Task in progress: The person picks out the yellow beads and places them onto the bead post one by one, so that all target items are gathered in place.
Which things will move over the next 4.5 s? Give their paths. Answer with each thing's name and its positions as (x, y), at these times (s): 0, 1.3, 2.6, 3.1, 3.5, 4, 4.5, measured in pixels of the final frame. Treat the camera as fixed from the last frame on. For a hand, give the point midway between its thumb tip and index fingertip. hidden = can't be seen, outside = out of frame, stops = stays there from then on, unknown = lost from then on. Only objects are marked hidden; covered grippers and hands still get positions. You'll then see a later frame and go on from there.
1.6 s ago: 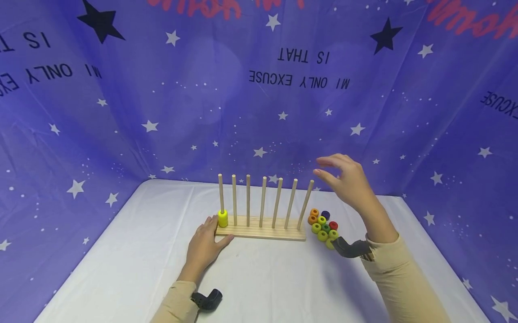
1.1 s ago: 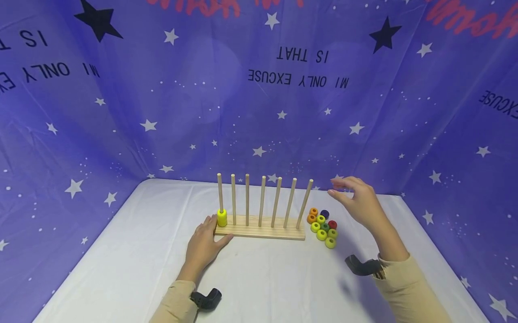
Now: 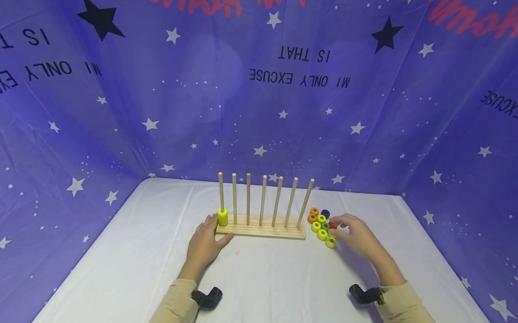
yellow bead: (331, 241) (331, 242) (333, 234) (335, 206) (332, 181) (310, 161) (287, 156)
right hand: (330, 228) (329, 246) (329, 236) (331, 209) (327, 185) (307, 166) (283, 161)

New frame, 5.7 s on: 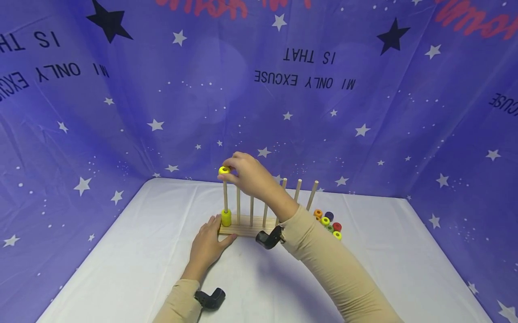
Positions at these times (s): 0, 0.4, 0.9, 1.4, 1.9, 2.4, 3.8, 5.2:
yellow bead: (224, 170) (225, 173) (224, 175) (224, 175) (224, 177) (226, 209) stops
right hand: (218, 175) (218, 177) (218, 179) (218, 180) (218, 181) (221, 179) (319, 167) (336, 238)

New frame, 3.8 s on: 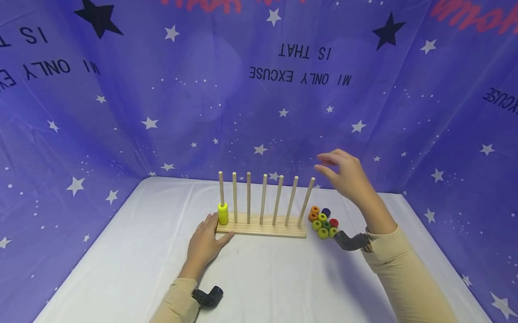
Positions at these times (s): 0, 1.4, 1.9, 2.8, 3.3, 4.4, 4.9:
yellow bead: (333, 232) (333, 232) (333, 233) (338, 219) (333, 185) (296, 156) (257, 159)
right hand: (315, 165) (333, 235) (331, 235) (335, 222) (330, 187) (293, 160) (252, 162)

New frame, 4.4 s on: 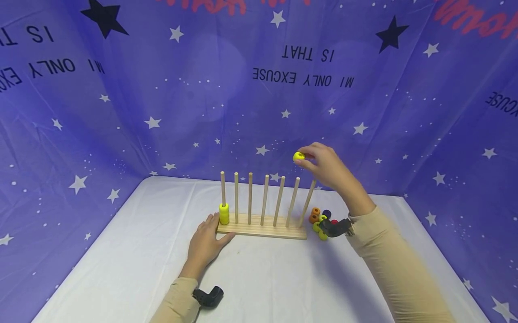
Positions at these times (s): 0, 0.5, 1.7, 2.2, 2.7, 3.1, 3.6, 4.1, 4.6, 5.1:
yellow bead: (299, 157) (259, 159) (222, 171) (222, 173) (222, 173) (221, 174) (224, 202) stops
right hand: (295, 161) (254, 162) (217, 175) (217, 176) (219, 176) (219, 176) (224, 173) (258, 160) (310, 170) (323, 208)

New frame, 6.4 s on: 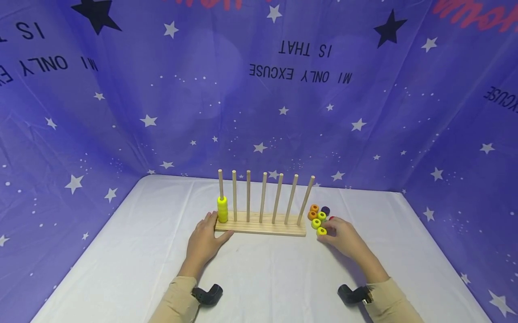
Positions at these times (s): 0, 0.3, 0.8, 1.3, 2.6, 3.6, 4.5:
yellow bead: (321, 231) (322, 233) (322, 225) (326, 188) (269, 156) (220, 167) (221, 189)
right hand: (319, 234) (318, 237) (318, 228) (323, 191) (265, 163) (216, 171) (216, 176)

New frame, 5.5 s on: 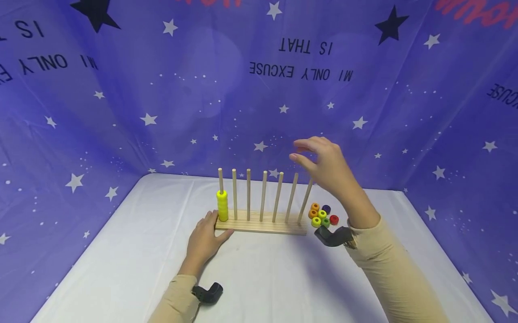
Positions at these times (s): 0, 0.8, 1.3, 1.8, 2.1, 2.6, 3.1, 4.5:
yellow bead: (316, 222) (316, 222) (316, 222) (315, 222) (316, 221) (314, 224) (316, 219) (273, 149)
right hand: (290, 152) (320, 195) (316, 220) (313, 224) (312, 224) (312, 227) (312, 223) (268, 152)

